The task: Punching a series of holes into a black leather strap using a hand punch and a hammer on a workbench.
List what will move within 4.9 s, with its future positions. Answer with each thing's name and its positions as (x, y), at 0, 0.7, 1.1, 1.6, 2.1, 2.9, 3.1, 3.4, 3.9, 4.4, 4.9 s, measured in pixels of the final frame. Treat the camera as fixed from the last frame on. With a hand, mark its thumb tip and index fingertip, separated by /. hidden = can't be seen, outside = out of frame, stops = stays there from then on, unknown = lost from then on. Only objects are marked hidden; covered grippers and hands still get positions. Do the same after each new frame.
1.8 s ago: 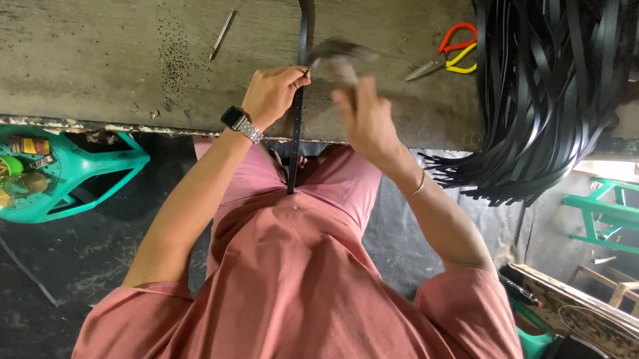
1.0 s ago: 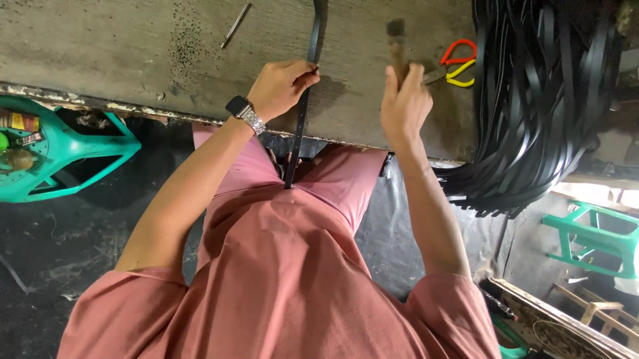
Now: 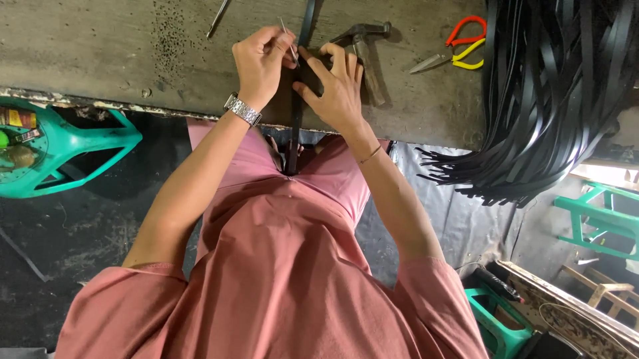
hammer with wooden handle: (365, 58) (365, 58) (365, 58) (365, 58) (376, 44) (365, 63) (396, 38) (387, 47) stops
thin metal hand punch: (289, 40) (294, 54) (294, 55) (298, 61) (305, 67) (309, 65) (304, 67) (306, 69) (280, 40) (296, 47) (298, 49)
left hand: (287, 30)/(291, 35) (299, 56)/(298, 58) (298, 54)/(300, 58) (299, 64)/(302, 71) (300, 73)/(306, 74) (303, 69)/(299, 80) (304, 72)/(301, 77) (306, 74)/(304, 76) (279, 33)/(285, 39) (299, 48)/(302, 56) (298, 51)/(303, 60)
right hand: (297, 85)/(306, 61) (293, 111)/(305, 70) (293, 112)/(306, 70) (296, 109)/(311, 72) (374, 63)/(382, 66) (356, 89)/(365, 110) (387, 58)/(401, 67) (328, 75)/(334, 48) (296, 88)/(305, 56) (291, 94)/(307, 61) (292, 94)/(308, 61)

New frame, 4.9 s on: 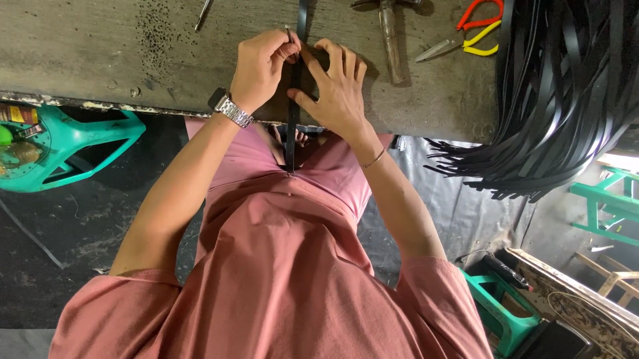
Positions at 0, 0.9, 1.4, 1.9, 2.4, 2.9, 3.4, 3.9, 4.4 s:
hammer with wooden handle: (390, 35) (403, 17) (354, 54) (383, 44) (380, 34) (380, 34) (380, 34) (380, 34) (378, 26)
thin metal hand punch: (292, 40) (305, 48) (308, 51) (301, 55) (306, 57) (284, 17) (288, 25) (289, 25) (300, 34)
black leather strap: (296, 76) (295, 77) (295, 81) (293, 82) (293, 84) (294, 65) stops
left hand: (292, 42)/(297, 52) (297, 55)/(304, 59) (298, 55)/(301, 63) (301, 57)/(301, 62) (305, 63)/(305, 58) (288, 12)/(293, 20) (289, 27)/(296, 31) (292, 28)/(298, 30) (301, 41)/(300, 47)
right hand: (287, 88)/(304, 51) (397, 39)/(409, 41) (354, 87)/(371, 91) (371, 71)/(388, 80) (318, 63)/(316, 42) (295, 75)/(301, 39) (293, 72)/(301, 33) (293, 72)/(304, 38) (354, 46)/(376, 30)

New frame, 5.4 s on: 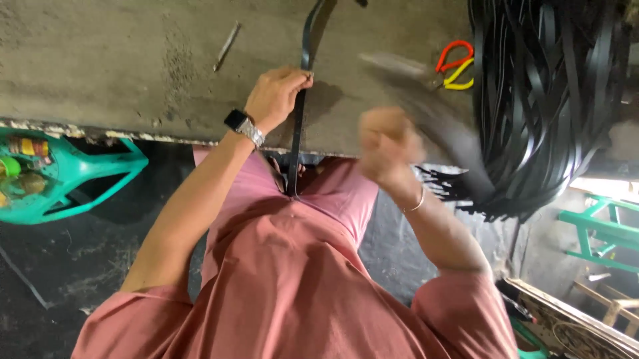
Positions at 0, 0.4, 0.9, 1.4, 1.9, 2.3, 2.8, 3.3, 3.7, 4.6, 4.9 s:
hammer with wooden handle: (414, 105) (389, 62) (376, 66) stops
thin metal hand punch: (309, 77) (307, 74) (301, 70) (247, 48) (248, 70) stops
black leather strap: (301, 97) (300, 91) (300, 95) (291, 88) (299, 89) (312, 93) (307, 80) (284, 41) outside outside outside
left hand: (306, 77)/(308, 80) (308, 77)/(307, 78) (296, 69)/(302, 70) (249, 50)/(243, 46) (291, 106)/(291, 105) (301, 98)/(308, 92) (306, 80)/(312, 71) unknown
right hand: (376, 123)/(387, 132) (381, 79)/(393, 90) (297, 88)/(310, 81) (316, 85)/(313, 61) (299, 93)/(299, 87) (316, 96)/(313, 83) (320, 119)/(313, 122) (366, 100)/(358, 98) (380, 47)/(376, 50) outside outside

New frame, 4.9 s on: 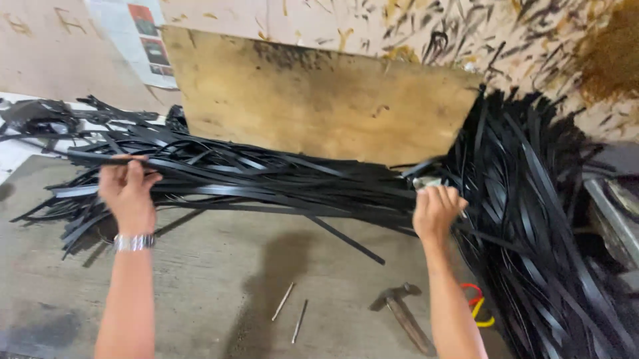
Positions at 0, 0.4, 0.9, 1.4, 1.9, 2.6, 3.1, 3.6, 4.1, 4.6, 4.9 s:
thin metal hand punch: (300, 321) (300, 321) (300, 321) (300, 321) (300, 321) (300, 321) (300, 321) (300, 321) (304, 297) (307, 298) (316, 318)
black leather strap: (285, 182) (302, 210) hidden hidden hidden hidden hidden hidden hidden hidden hidden
black leather strap: hidden hidden hidden hidden outside (418, 318) (337, 294) (346, 294) (343, 304) (341, 300) (333, 300)
left hand: (139, 161)/(135, 164) (211, 201)/(204, 195) (361, 283)/(369, 279) outside outside outside (336, 352)/(338, 352) (330, 341)/(329, 345) (300, 306)/(295, 307) (294, 309)/(293, 307) (318, 319)/(326, 324)
right hand: (423, 190)/(422, 202) (380, 208)/(384, 195) (398, 283)/(398, 274) outside outside (433, 280)/(416, 278) (340, 275)/(353, 255) (340, 323)/(341, 297) (336, 332)/(341, 300) (339, 345)/(348, 322) (341, 344)/(344, 345)

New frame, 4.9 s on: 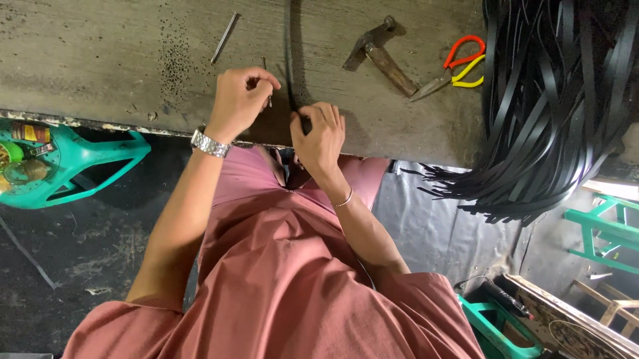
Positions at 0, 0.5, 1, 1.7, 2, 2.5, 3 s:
thin metal hand punch: (268, 82) (248, 56) (223, 21) (296, 61) (294, 61) (297, 59) hidden
black leather strap: (291, 60) (248, 51) (214, 32) (304, 46) (305, 56) (301, 53) (301, 60)
left hand: (270, 83)/(280, 90) (257, 52)/(245, 81) (222, 30)/(217, 56) (310, 86)/(296, 84) (311, 91)/(292, 83) (301, 85)/(297, 65) (270, 77)/(290, 67)
right hand: (298, 113)/(302, 114) (285, 102)/(315, 72) (238, 91)/(277, 61) (298, 159)/(294, 145) (325, 109)/(325, 93) (296, 110)/(304, 79) (296, 110)/(304, 79)

